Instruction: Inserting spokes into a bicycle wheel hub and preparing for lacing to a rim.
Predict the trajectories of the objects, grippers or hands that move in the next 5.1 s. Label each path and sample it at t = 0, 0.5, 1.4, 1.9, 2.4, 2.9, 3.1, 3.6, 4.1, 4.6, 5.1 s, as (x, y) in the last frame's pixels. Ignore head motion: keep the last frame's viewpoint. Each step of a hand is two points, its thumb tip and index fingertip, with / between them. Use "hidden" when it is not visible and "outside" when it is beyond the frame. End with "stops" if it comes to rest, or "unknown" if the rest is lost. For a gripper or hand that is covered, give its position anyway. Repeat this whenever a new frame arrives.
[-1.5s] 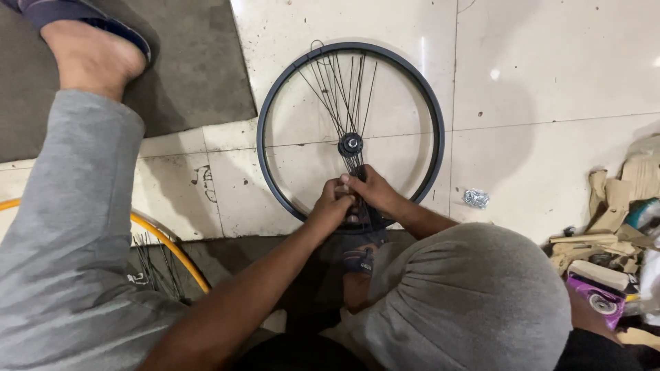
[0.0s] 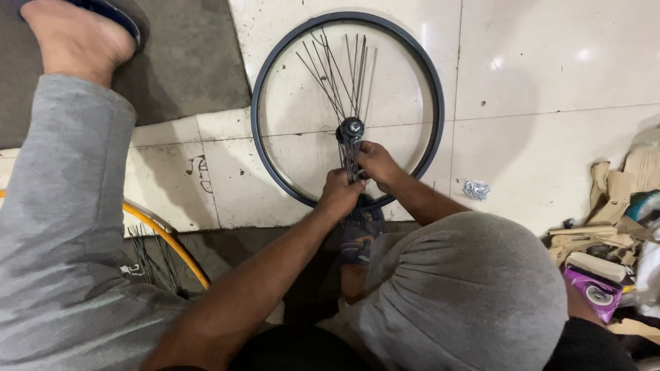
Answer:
left hand: (363, 181)/(362, 179) (348, 181)/(338, 180) (341, 182)/(331, 184) (353, 194)/(343, 185) (344, 190)/(346, 181) (322, 179)/(320, 176) (307, 174)/(302, 165) (343, 182)/(350, 168) (357, 184)/(361, 174) (361, 175)/(359, 171) (359, 168)/(361, 169)
right hand: (351, 146)/(347, 154) (350, 155)/(348, 158) (394, 138)/(396, 135) (346, 154)/(347, 159) (349, 153)/(350, 155) (351, 157)/(353, 161) (350, 156)/(351, 160) (352, 153)/(354, 160) (345, 159)/(352, 161) (358, 142)/(353, 152) (362, 140)/(358, 147)

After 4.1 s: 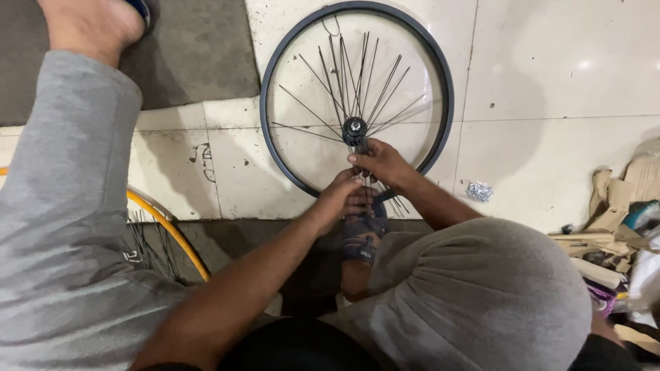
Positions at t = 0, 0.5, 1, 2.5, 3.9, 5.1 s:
left hand: (361, 183)/(365, 173) (366, 174)/(363, 169) (365, 167)/(365, 168) (357, 169)/(357, 170) (353, 170)/(350, 168) (361, 184)/(350, 170)
right hand: (351, 157)/(357, 160) (364, 140)/(359, 151) (368, 138)/(364, 145) (366, 139)/(369, 146) (362, 142)/(364, 146) (352, 143)/(362, 148)

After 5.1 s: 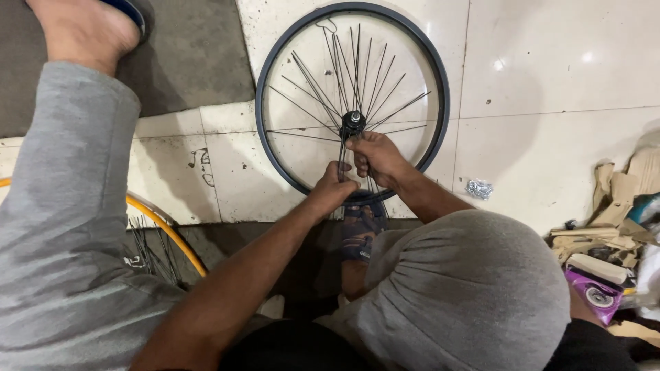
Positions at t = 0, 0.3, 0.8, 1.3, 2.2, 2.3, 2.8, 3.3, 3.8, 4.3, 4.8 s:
left hand: (359, 181)/(348, 168) (352, 182)/(348, 164) (340, 176)/(325, 147) (336, 161)/(323, 163) (328, 172)/(331, 164) (331, 176)/(332, 168) (334, 184)/(335, 176) (346, 192)/(344, 175) (297, 155)/(296, 142) (345, 144)/(361, 155) (354, 149)/(368, 159)
right hand: (349, 140)/(359, 146) (357, 139)/(363, 143) (354, 139)/(356, 143) (355, 141)/(357, 141) (353, 134)/(355, 135) (350, 133)/(353, 135) (353, 138)/(356, 135) (346, 137)/(357, 141) (352, 140)/(359, 142) (354, 141)/(353, 145) (365, 143)/(370, 149)

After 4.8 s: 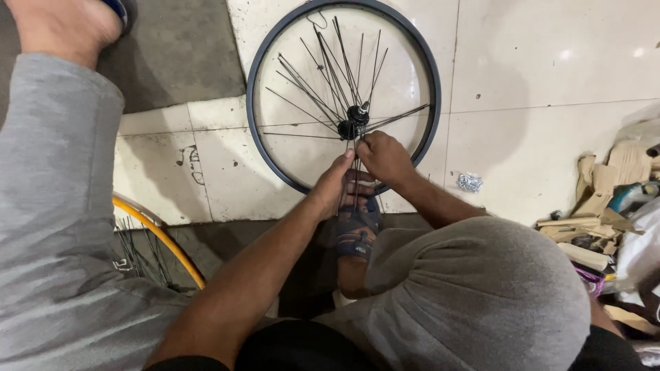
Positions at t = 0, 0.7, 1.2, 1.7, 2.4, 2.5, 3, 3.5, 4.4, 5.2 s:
black wheel hub with spokes: (353, 122) (346, 123) (346, 124) (343, 124) (340, 126) (341, 125) (345, 125) (349, 119) (354, 116) (360, 118)
left hand: (348, 148)/(361, 157) (341, 166)/(352, 167) (338, 169)/(349, 169) (335, 168)/(345, 172) (291, 156)/(299, 132) (291, 154)/(296, 127) (332, 174)/(330, 177) (371, 214)/(358, 194) (319, 99)/(319, 92) (336, 133)/(333, 133)
right hand: (358, 141)/(363, 147) (362, 149)/(364, 151) (383, 138)/(379, 130) (348, 145)/(347, 149) (354, 143)/(352, 151) (355, 143)/(353, 151) (348, 143)/(350, 149) (354, 140)/(356, 147) (360, 145)/(362, 148) (362, 140)/(364, 145)

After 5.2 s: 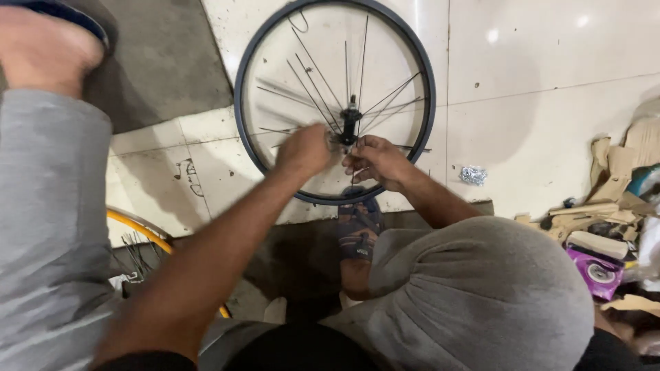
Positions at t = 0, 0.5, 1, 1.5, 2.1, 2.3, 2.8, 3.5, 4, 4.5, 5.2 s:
dark blue bicycle rim: (335, 100) (335, 100) (328, 103) (337, 117) (328, 116) (331, 116) (331, 117) (347, 130) (351, 130) (363, 136) (357, 137)
black wheel hub with spokes: (350, 125) (346, 135) (356, 128) (352, 124) (353, 131) (368, 136) (367, 139) (367, 151) (371, 145) (378, 151) (372, 143)
left hand: (326, 142)/(323, 142) (349, 174)/(349, 168) (345, 209)/(339, 196) (351, 207)/(343, 207) (346, 205)/(341, 205) (345, 205)/(339, 206) (344, 207)/(338, 208) (337, 220)/(337, 216) (340, 216)/(338, 213) (347, 223)/(344, 220) (352, 214)/(345, 218)
right hand: (354, 148)/(355, 152) (344, 155)/(351, 160) (348, 151)/(355, 153) (348, 156)/(353, 156) (348, 159)/(350, 160) (353, 160)/(353, 161) (350, 169)/(356, 163) (369, 204)/(367, 197) (370, 196)/(368, 191) (363, 203)/(365, 210) (366, 198)/(366, 199)

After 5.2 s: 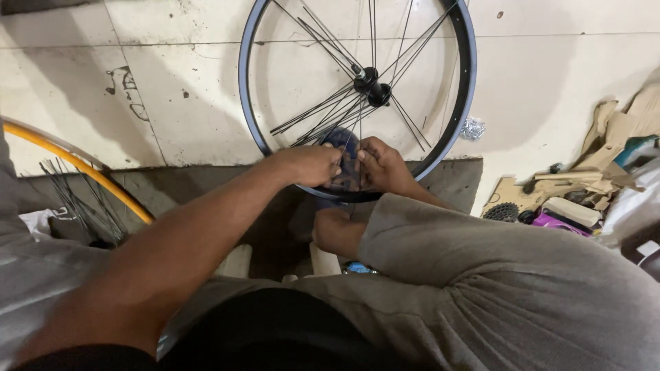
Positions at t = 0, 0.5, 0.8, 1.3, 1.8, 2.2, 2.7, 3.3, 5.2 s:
dark blue bicycle rim: (358, 75) (360, 75) (359, 75) (374, 71) (382, 66) (384, 59) (392, 45) (383, 17) hidden
black wheel hub with spokes: (372, 87) (372, 91) (371, 100) (375, 97) (376, 93) (378, 88) (375, 80) (389, 93) hidden
left hand: (339, 171)/(330, 174) (331, 176)/(327, 177) (325, 185)/(323, 180) (305, 187)/(318, 170) (317, 191)/(328, 164) (321, 186)/(329, 165) (329, 177)/(341, 155) (341, 148)/(365, 139) unknown
right hand: (358, 153)/(356, 154) (353, 156)/(354, 159) (341, 141)/(343, 144) (345, 143)/(348, 149) (346, 136)/(355, 142) (348, 131)/(355, 136) (348, 122)/(358, 129) outside unknown

